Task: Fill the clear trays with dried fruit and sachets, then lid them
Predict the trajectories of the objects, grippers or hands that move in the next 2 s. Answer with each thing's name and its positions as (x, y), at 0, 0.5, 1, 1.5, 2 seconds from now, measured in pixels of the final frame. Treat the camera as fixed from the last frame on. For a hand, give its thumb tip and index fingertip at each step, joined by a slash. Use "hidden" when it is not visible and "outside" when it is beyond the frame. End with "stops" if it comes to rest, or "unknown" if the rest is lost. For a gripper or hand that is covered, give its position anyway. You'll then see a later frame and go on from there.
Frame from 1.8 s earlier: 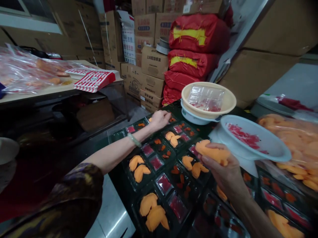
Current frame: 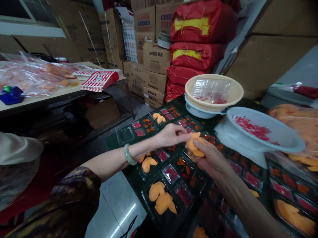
orange dried fruit piece: (198, 147) (190, 157) (191, 158) (164, 147) (131, 134)
orange dried fruit piece: (194, 137) (126, 123) (130, 133) (118, 136) hidden
left hand: (188, 133)/(186, 135) (127, 121)/(129, 119) (127, 130)/(129, 132) (162, 150)/(164, 148) (127, 134)/(128, 134)
right hand: (191, 140)/(191, 139) (190, 148)/(184, 146) (190, 146)/(189, 145) (170, 138)/(162, 140) (190, 156)/(186, 153)

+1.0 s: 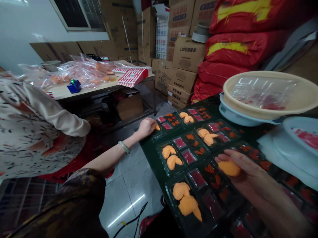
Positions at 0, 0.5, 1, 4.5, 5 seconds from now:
orange dried fruit piece: (229, 167) (198, 148) (158, 128) hidden hidden
left hand: (155, 124)/(156, 126) (198, 151)/(198, 149) (155, 128)/(155, 128) unknown
right hand: (229, 153)/(227, 152) (205, 140)/(196, 140) (230, 165)/(222, 160) unknown

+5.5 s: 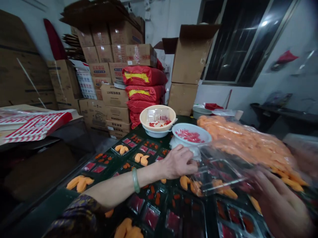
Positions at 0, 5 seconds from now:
stack of clear plastic lids: (219, 172) (221, 136)
left hand: (190, 160)/(190, 166) (211, 134)/(214, 134)
right hand: (258, 176)/(254, 172) outside/(317, 142)

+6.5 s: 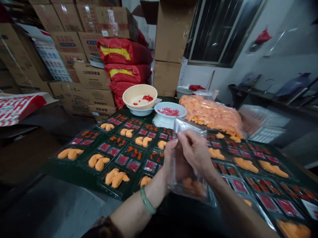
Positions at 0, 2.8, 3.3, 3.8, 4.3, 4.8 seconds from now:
stack of clear plastic lids: (190, 162) hidden (222, 149) (228, 153) (225, 156) (246, 168)
clear plastic lid: hidden (268, 156) (276, 158) stops
clear plastic lid: hidden hidden hidden hidden (317, 154) (309, 214)
right hand: (179, 134)/(181, 144) (257, 153)/(263, 151) (224, 143)/(224, 151) (225, 148)/(228, 153) outside outside/(314, 182)

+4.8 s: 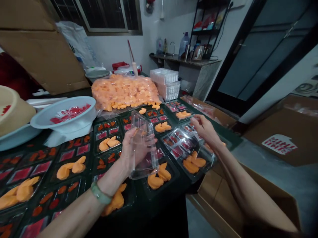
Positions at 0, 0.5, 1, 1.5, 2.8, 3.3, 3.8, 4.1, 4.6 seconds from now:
stack of clear plastic lids: (143, 145) (132, 148) (116, 155) (124, 156) (122, 164) (131, 155) (113, 176) (111, 176) (115, 169)
clear plastic lid: (191, 147) (185, 147) (203, 106) (205, 133) (207, 128) (209, 129) (211, 132) stops
left hand: (136, 129)/(147, 127) (123, 130)/(138, 128) (100, 136)/(125, 130) (109, 136)/(127, 122) (110, 144)/(134, 134) (119, 137)/(138, 132) (99, 151)/(120, 183) (97, 151)/(120, 181) (118, 151)/(126, 143)
right hand: (191, 121)/(191, 120) (185, 155)/(182, 141) (207, 123)/(207, 112) (207, 130)/(206, 123) (195, 130)/(201, 117) unknown

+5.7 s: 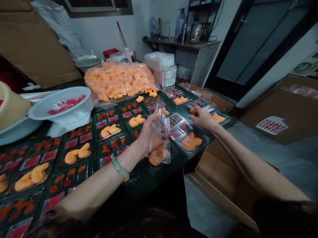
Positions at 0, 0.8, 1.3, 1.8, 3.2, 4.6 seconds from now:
stack of clear plastic lids: (160, 134) (127, 142) (118, 148) (123, 139) (95, 130) (80, 153)
clear plastic lid: (184, 134) (188, 127) stops
clear plastic lid: hidden hidden hidden hidden (154, 105) (103, 115)
left hand: (157, 114)/(167, 118) (120, 125)/(134, 123) (109, 124)/(127, 149) (125, 122)/(128, 112) (83, 116)/(96, 108) (60, 132)/(100, 127)
right hand: (188, 118)/(188, 115) (146, 132)/(153, 130) (113, 139)/(127, 144) (119, 132)/(127, 133) (150, 102)/(155, 96) (51, 145)/(82, 150)

